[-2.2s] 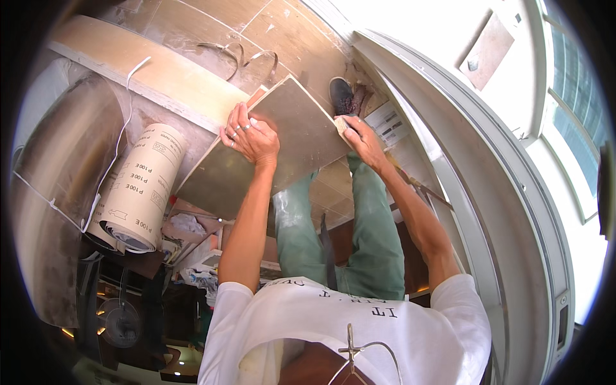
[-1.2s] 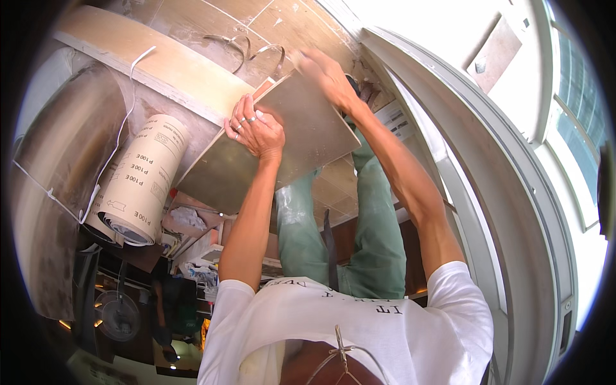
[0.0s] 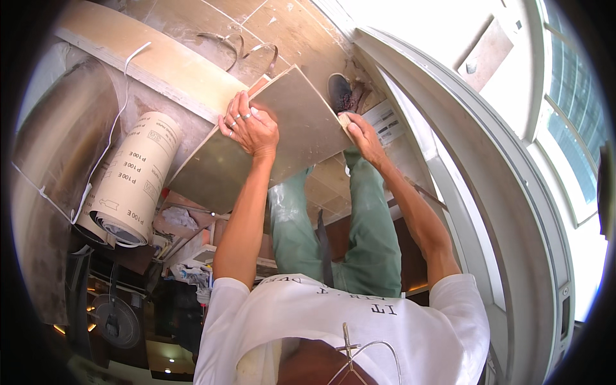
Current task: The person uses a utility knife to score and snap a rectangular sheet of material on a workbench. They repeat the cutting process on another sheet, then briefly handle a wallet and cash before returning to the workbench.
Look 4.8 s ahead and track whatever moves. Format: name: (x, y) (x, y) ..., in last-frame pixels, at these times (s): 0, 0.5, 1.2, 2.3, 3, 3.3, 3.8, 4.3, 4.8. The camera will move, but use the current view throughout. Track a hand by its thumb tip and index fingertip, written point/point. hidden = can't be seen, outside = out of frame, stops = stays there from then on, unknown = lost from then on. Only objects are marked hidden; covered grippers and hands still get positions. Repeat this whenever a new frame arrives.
gold laminated wooden panel: (279, 137) (280, 137) (251, 147) (263, 94) (274, 146) (254, 176) (249, 221) (245, 265) (249, 271)
small sanding block: (345, 123) (331, 102) (361, 124) (178, 198) stops
left hand: (254, 108)/(245, 93) (255, 106)/(246, 91) (258, 99)/(248, 85) (189, 198)/(182, 204) (269, 212)/(267, 189) (314, 224)/(305, 214) (298, 312)/(302, 304) (288, 321)/(300, 318) (283, 275)/(281, 265)
right hand: (341, 113)/(336, 103) (331, 98)/(327, 87) (364, 132)/(363, 111) (362, 77)/(371, 57) (408, 105)/(406, 104) (309, 150)/(306, 109) (310, 92)/(298, 62) (293, 163)/(316, 148) (214, 278)/(218, 255)

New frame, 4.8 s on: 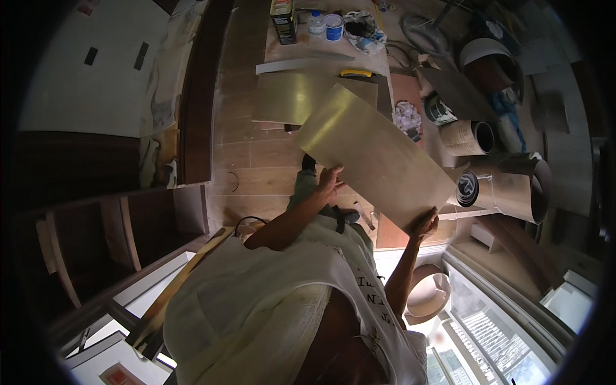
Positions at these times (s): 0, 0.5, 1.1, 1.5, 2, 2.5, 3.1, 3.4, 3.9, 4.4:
gold laminated wooden panel: (377, 159) (321, 109) (314, 110) (317, 110) (315, 108) (319, 108) (317, 114) (316, 109) stops
left hand: (341, 165)/(340, 164) (290, 124)/(297, 125) (255, 111)/(249, 109) (260, 109)/(258, 108) (265, 107)/(262, 105) (275, 110)/(270, 109) (265, 126)/(263, 126) (261, 123)/(261, 121) (261, 128)/(261, 126) (269, 132)/(269, 135)
right hand: (435, 210)/(427, 209) (387, 119)/(387, 124) (373, 115)/(379, 118) (372, 114)/(381, 117) (379, 111)/(386, 112) (384, 107)/(393, 109) (388, 112)/(401, 116) (384, 117)/(394, 119) (368, 116)/(381, 117) (364, 126)/(378, 127)

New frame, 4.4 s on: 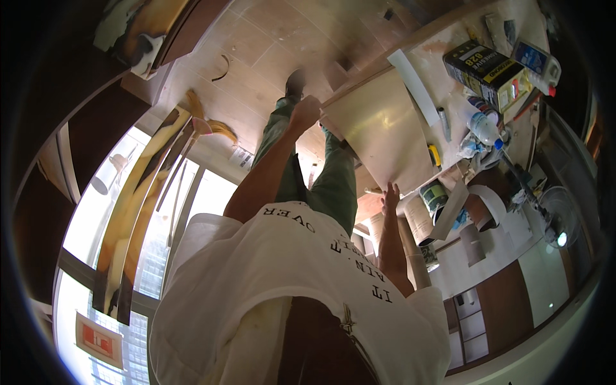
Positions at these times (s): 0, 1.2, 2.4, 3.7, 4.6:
gold laminated wooden panel: (380, 130) (379, 130) (386, 137) (343, 223) (348, 215)
left hand: (321, 110)/(317, 108) (327, 86)/(319, 75) (342, 70)/(323, 60) (379, 201)/(373, 187) (384, 191)/(383, 176)
right hand: (389, 181)/(394, 183) (380, 177)/(382, 180) (403, 175)/(401, 176) (315, 247)/(307, 239) (319, 240)/(312, 232)

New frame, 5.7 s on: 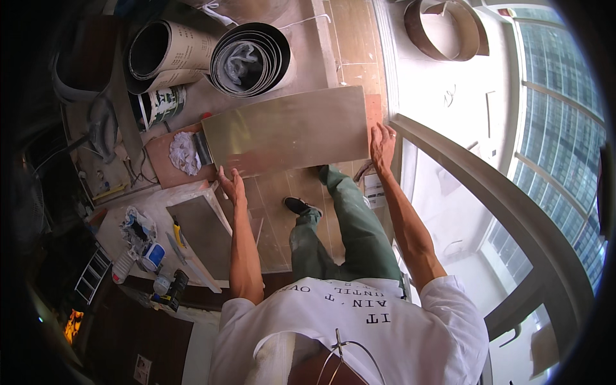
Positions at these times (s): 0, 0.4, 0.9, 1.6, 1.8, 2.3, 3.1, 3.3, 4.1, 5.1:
left hand: (233, 169)/(222, 165) (290, 198)/(282, 189) (281, 212)/(278, 202) (354, 172)/(351, 160) (355, 173)/(352, 164) (379, 143)/(376, 134) (391, 8)/(385, 9) outside (501, 56)/(496, 55) (529, 135)/(527, 134)
right hand: (379, 128)/(385, 124) (382, 213)/(386, 207) (369, 249)/(363, 246) (432, 230)/(424, 236) (421, 238)/(413, 241) (422, 215)/(414, 217) (442, 153)/(433, 154) (451, 139)/(442, 139) (500, 137)/(496, 136) (484, 171)/(480, 170)

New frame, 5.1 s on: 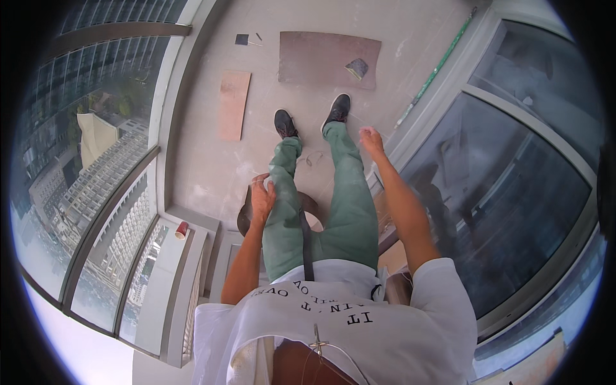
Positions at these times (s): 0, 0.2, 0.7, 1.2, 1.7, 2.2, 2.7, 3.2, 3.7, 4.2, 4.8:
dark glue spreader with yellow edge: (357, 68) (357, 68) (355, 69) (348, 66) (347, 72) (373, 110) (390, 242) (398, 303) (389, 324) (401, 329) (424, 322)
left hand: (269, 183)/(266, 176) (289, 175)/(283, 167) (295, 168)/(290, 159) (291, 158)/(288, 151) (292, 157)/(290, 149) (363, 117)/(364, 111) (378, 234)/(386, 225) (394, 293)/(399, 287) (386, 318)/(389, 314) (400, 322)/(401, 318) (423, 316)/(422, 312)
right hand: (360, 130)/(360, 129) (353, 103)/(355, 103) (355, 73)/(369, 76) (349, 73)/(360, 66) (350, 76)/(351, 79) (370, 127)/(371, 119) (407, 237)/(398, 229) (402, 307)/(399, 296) (389, 323)/(384, 320) (398, 330)/(397, 327) (423, 324)/(419, 322)

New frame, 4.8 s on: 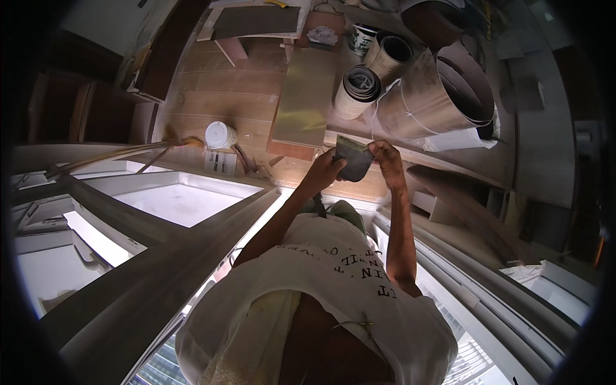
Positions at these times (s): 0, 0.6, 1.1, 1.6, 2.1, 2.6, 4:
dark glue spreader with yellow edge: (352, 159) (316, 125) (319, 142) (330, 146) (308, 149) (295, 141) (263, 154)
left hand: (345, 161)/(347, 155) (311, 133)/(310, 129) (323, 146)/(315, 140) (333, 151)/(324, 146) (310, 155)/(305, 149) (300, 145)/(296, 142) (266, 161)/(258, 161)
right hand: (373, 141)/(371, 152) (324, 99)/(325, 106) (330, 122)/(332, 125) (344, 139)/(340, 131) (322, 135)/(322, 136) (300, 118)/(302, 121) (265, 138)/(266, 135)

